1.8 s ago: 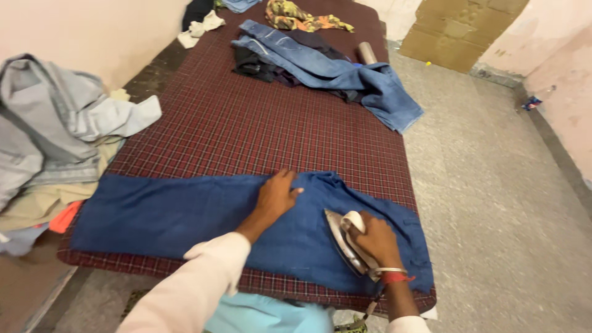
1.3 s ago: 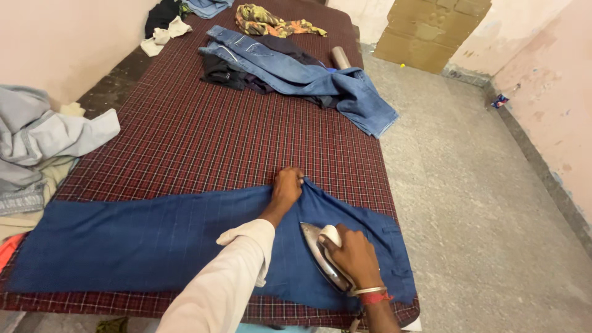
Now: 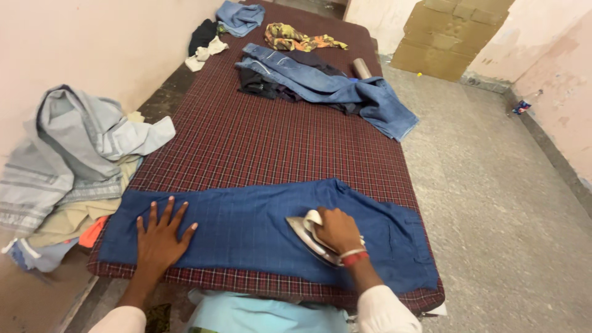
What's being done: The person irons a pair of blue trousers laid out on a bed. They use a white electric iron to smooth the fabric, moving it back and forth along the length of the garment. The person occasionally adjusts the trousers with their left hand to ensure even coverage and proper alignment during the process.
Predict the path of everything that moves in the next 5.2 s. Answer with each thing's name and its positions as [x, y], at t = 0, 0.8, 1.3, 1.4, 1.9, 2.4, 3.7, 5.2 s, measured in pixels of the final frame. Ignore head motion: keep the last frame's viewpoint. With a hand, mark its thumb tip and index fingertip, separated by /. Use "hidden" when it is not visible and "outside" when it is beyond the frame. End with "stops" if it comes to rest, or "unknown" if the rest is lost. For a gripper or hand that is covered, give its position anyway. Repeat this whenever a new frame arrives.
white electric iron: [314, 238] [296, 229] [316, 244] [332, 248] [340, 233] [326, 208] [277, 233] [368, 224]
right hand: [313, 222]/[318, 216] [290, 214]/[298, 210] [316, 227]/[321, 222] [332, 230]/[339, 226] [335, 213]/[349, 215] [322, 187]/[337, 190] [270, 219]/[282, 215] [367, 204]/[379, 206]

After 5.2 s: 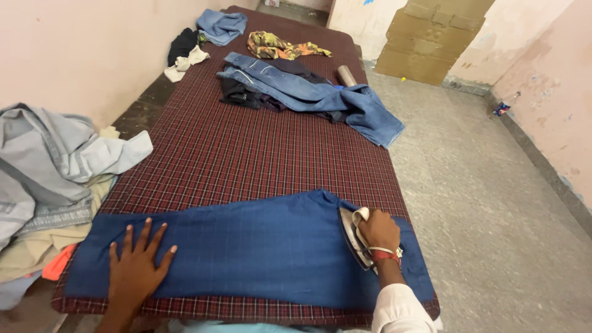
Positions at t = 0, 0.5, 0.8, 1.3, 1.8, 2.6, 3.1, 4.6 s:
white electric iron: [358, 237] [325, 262] [287, 240] [271, 216] [346, 276] [237, 229] [314, 239] [298, 284]
left hand: [174, 251]/[162, 224] [172, 249]/[159, 223] [173, 247]/[160, 221] [170, 246]/[159, 221] [163, 252]/[153, 223] [152, 247]/[138, 220] stops
right hand: [356, 216]/[368, 218] [318, 245]/[328, 242] [280, 224]/[292, 222] [262, 200]/[273, 198] [342, 258]/[349, 253] [229, 217]/[243, 211] [308, 217]/[323, 218] [291, 268]/[302, 259]

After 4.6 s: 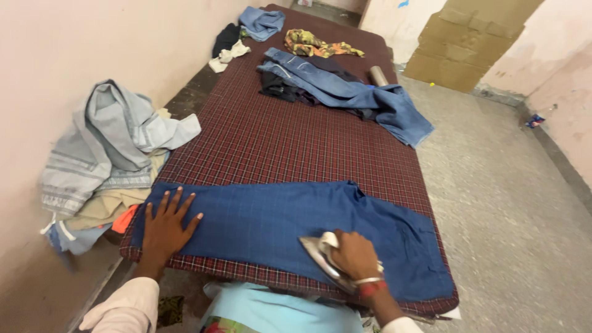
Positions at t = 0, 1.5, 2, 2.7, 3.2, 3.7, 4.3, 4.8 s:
white electric iron: [329, 259] [305, 221] [306, 259] [262, 206] [352, 254] [284, 249] [269, 202] [354, 254]
left hand: [200, 217]/[192, 193] [199, 217]/[190, 192] [198, 215]/[188, 191] [197, 216]/[188, 194] [200, 217]/[190, 193] [185, 218]/[182, 194] [182, 218]/[181, 195] [186, 221]/[185, 197]
right hand: [324, 244]/[334, 238] [299, 204]/[312, 203] [302, 246]/[310, 238] [257, 192]/[269, 189] [346, 234]/[357, 234] [278, 236]/[288, 230] [265, 190]/[277, 189] [348, 235]/[360, 237]

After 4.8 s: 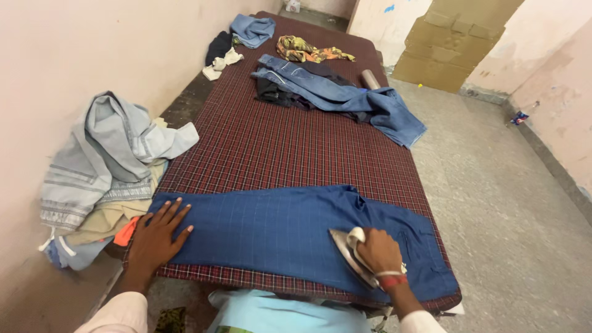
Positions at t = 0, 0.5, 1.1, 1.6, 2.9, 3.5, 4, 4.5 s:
white electric iron: [357, 255] [259, 246] [313, 206] [349, 251] [227, 214] [247, 235] [273, 247] [273, 248]
left hand: [190, 230]/[187, 205] [190, 228]/[187, 204] [187, 229]/[185, 205] [187, 231]/[185, 206] [158, 237]/[151, 218] [157, 227]/[144, 209] [162, 187]/[157, 184] [212, 218]/[211, 201]
right hand: [351, 236]/[362, 238] [254, 234]/[264, 228] [309, 190]/[321, 192] [343, 235]/[355, 236] [217, 197]/[231, 193] [237, 219]/[250, 215] [266, 232]/[279, 227] [265, 233]/[279, 228]

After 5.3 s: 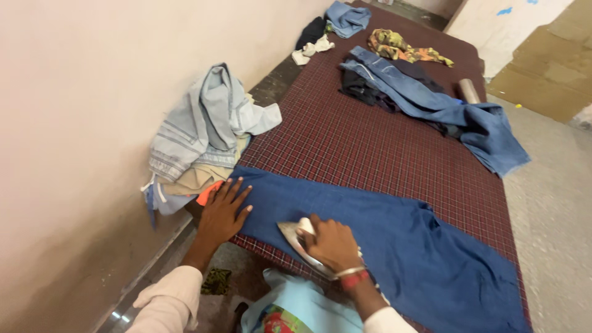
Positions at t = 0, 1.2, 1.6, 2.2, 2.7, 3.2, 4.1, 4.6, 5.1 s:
white electric iron: [307, 245] [310, 211] [257, 185] [289, 226] [277, 240] [265, 233] [454, 304] [449, 273] [444, 245]
left hand: [249, 207]/[249, 186] [247, 207]/[241, 181] [248, 207]/[235, 181] [242, 203]/[239, 185] [241, 199]/[241, 187] [240, 201]/[242, 188] [249, 206]/[243, 182] [277, 213]/[265, 191] [280, 214]/[268, 192]
right hand: [303, 230]/[315, 227] [306, 192]/[318, 190] [247, 166]/[261, 165] [279, 209]/[293, 204] [267, 227]/[281, 223] [251, 220]/[265, 216] [459, 282]/[472, 287] [458, 247]/[469, 256] [452, 224]/[462, 231]

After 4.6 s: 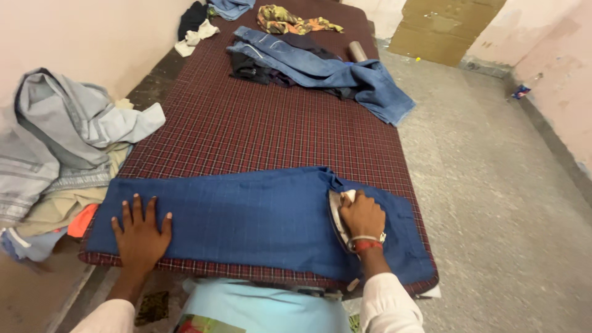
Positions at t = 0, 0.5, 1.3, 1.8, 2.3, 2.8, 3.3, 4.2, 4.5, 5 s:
white electric iron: [344, 220] [338, 197] [320, 222] [307, 191] [309, 226] [268, 201] [270, 212] [231, 209] [229, 213] [309, 235]
right hand: [345, 195]/[358, 200] [339, 176]/[351, 180] [315, 199]/[332, 202] [302, 167]/[318, 170] [302, 206]/[319, 206] [258, 183]/[276, 183] [260, 195]/[276, 192] [220, 193]/[237, 188] [218, 196]/[236, 192] [303, 214]/[318, 213]

